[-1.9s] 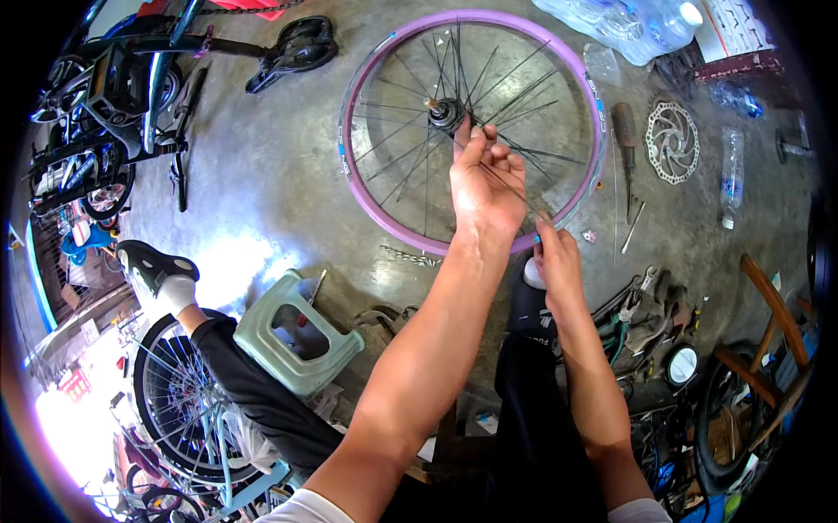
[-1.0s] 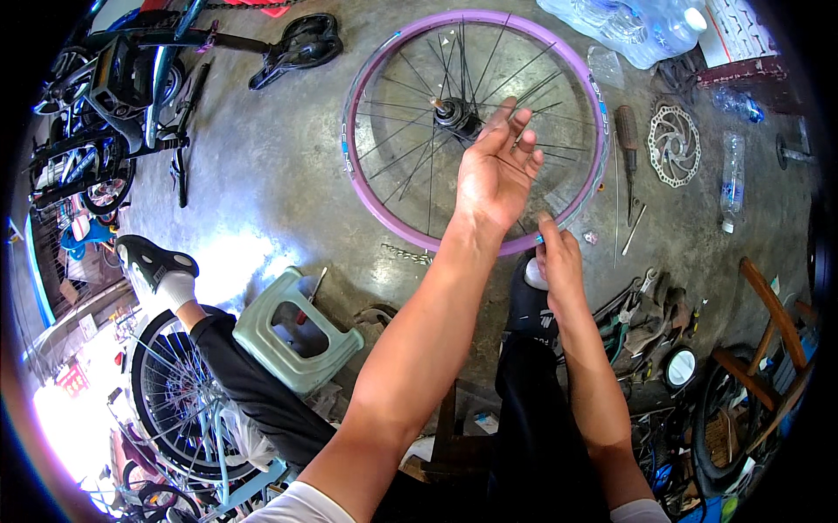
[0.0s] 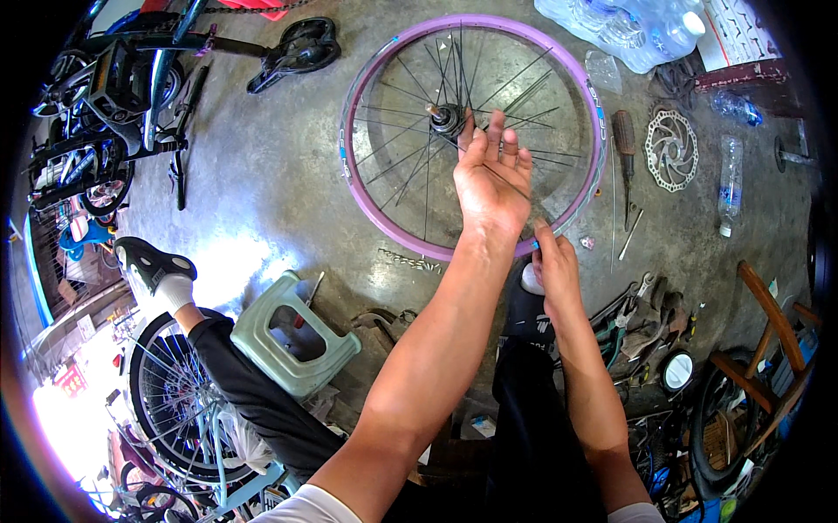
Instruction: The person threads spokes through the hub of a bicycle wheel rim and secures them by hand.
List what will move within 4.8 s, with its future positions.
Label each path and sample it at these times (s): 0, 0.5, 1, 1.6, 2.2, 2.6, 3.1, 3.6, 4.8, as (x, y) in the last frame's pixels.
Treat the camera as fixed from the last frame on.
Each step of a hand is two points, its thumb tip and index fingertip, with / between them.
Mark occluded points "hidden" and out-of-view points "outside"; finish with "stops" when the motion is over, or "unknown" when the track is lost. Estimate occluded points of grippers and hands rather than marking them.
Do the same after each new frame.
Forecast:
purple bicycle wheel rim with hub and spokes: (473, 136) (470, 136) (472, 136) (456, 136) (477, 133) (471, 136) (472, 138) (475, 139) (486, 148)
left hand: (479, 133)/(471, 115) (474, 136)/(474, 120) (482, 124)/(483, 110) (472, 116)/(461, 101) (506, 145)/(522, 152) (474, 140)/(499, 164) (519, 175)/(513, 194) (530, 166)/(537, 180) (542, 189)/(553, 187)
right hand: (540, 222)/(536, 254) (539, 223)/(534, 252) (537, 222)/(536, 247) (533, 228)/(527, 261) (556, 213)/(550, 239) (562, 207)/(556, 240) (566, 204)/(559, 238) (582, 205)/(572, 241) (600, 213)/(590, 245)

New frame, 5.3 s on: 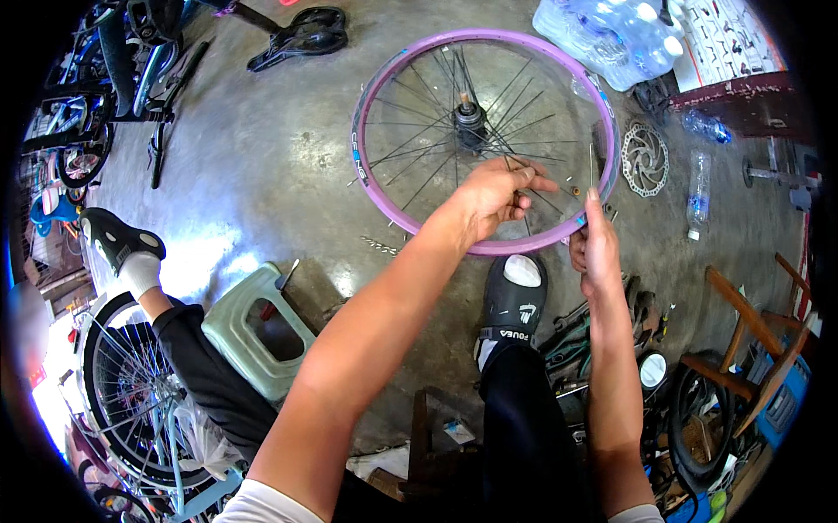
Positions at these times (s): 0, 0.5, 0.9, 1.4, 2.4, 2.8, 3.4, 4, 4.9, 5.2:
left hand: (534, 173)/(542, 174) (527, 175)/(537, 175) (531, 183)/(539, 182) (535, 192)/(547, 194) (537, 201)/(548, 203) (535, 200)/(545, 203) (531, 193)/(543, 195) (531, 173)/(542, 180) (518, 157)/(534, 176) (520, 158)/(538, 177)
right hand: (594, 191)/(584, 229) (609, 164)/(599, 199) (594, 120)/(599, 146) (612, 132)/(620, 164) (610, 131)/(615, 160) (608, 129)/(614, 158) (594, 123)/(601, 148) (587, 96)/(591, 122) (604, 94)/(584, 112) (601, 97)/(586, 111)

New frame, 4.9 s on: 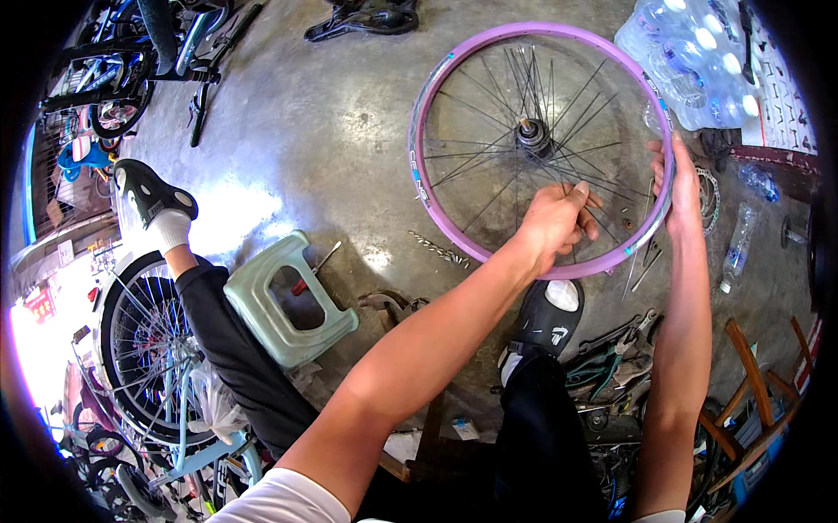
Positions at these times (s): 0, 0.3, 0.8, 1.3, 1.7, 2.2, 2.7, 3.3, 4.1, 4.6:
purple bicycle wheel rim with hub and spokes: (541, 146) (540, 148) (541, 150) (545, 150) (546, 152) (547, 153) (552, 144) (568, 156) (581, 168) (575, 169)
right hand: (675, 134)/(651, 146) (671, 136)/(652, 144) (677, 220)/(671, 211) (625, 272)/(621, 260) (628, 262)/(618, 252) (630, 258)/(622, 258) (626, 248)/(620, 246) (630, 242)/(620, 243) (634, 235)/(637, 229) (652, 255)/(651, 244)

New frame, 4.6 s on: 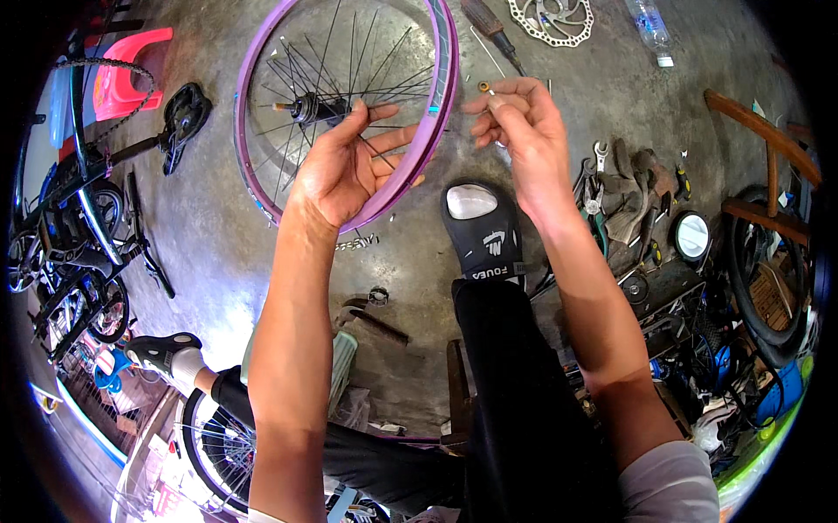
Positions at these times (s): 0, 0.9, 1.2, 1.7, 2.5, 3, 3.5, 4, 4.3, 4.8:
purple bicycle wheel rim with hub and spokes: (346, 105) (345, 108) (351, 98) (352, 89) (356, 91) (353, 92) (342, 89) (332, 101) stops
left hand: (359, 101)/(397, 108) (360, 103)/(397, 109) (363, 102)/(400, 109) (343, 113)/(377, 119) (346, 113)/(381, 120) (349, 113)/(383, 122) (361, 111)/(392, 121) (365, 112)/(400, 123) stops
right hand: (497, 98)/(490, 90) (460, 97)/(458, 86) (460, 99)/(460, 87) (447, 109)/(445, 98) (452, 113)/(455, 108) (453, 112)/(462, 113) (458, 111)/(472, 113) (464, 88)/(466, 115) (457, 111)/(469, 102) (466, 106)/(476, 100)

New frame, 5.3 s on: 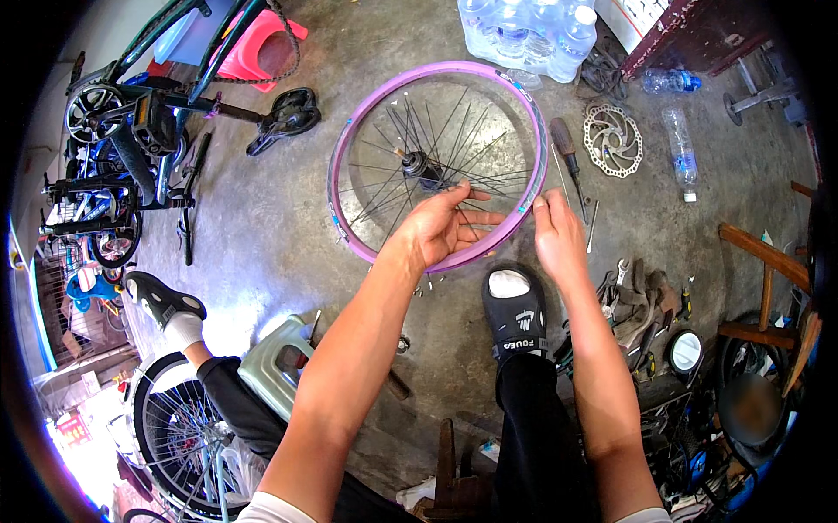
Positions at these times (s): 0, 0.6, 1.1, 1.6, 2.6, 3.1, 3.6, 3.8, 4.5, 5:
left hand: (465, 180)/(486, 198) (466, 179)/(488, 197) (479, 168)/(505, 178) stops
right hand: (540, 199)/(545, 204) (547, 195)/(537, 208) (553, 237)/(551, 230) (535, 239)/(531, 230) (532, 237)/(528, 231) (531, 238)/(529, 233) (531, 238)/(527, 233) (530, 235)/(528, 234) (535, 235)/(528, 252) (542, 228)/(526, 250)

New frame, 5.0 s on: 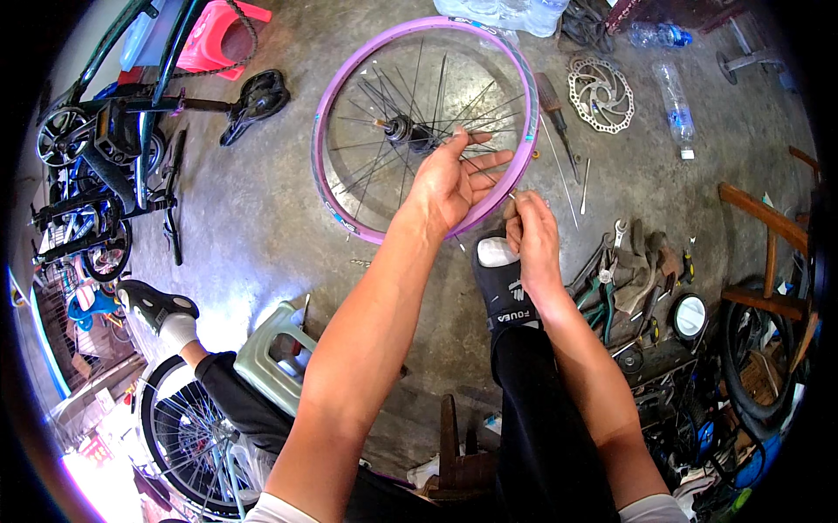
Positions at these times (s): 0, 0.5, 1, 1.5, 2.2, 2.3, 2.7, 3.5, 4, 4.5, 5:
purple bicycle wheel rim with hub and spokes: (424, 131) (420, 135) (412, 138) (413, 145) (413, 156) (414, 156) (413, 156) (412, 155) (401, 149) (405, 153) (408, 154)
left hand: (460, 129)/(486, 140) (466, 141)/(480, 158) (381, 152)/(371, 153) (380, 118)/(369, 123) (355, 267)/(353, 272) (361, 255)/(356, 264) (339, 211)/(324, 214) (330, 207)/(321, 203) (311, 186)/(309, 178) (304, 172)/(296, 164) (313, 152)/(314, 139)
right hand: (529, 191)/(513, 215) (519, 118)/(522, 145) (528, 129)/(525, 157) (511, 168)/(507, 186) (495, 221)/(492, 230) (499, 221)/(492, 232) (506, 217)/(497, 227) (537, 192)/(528, 225) (530, 167)/(527, 186) stops

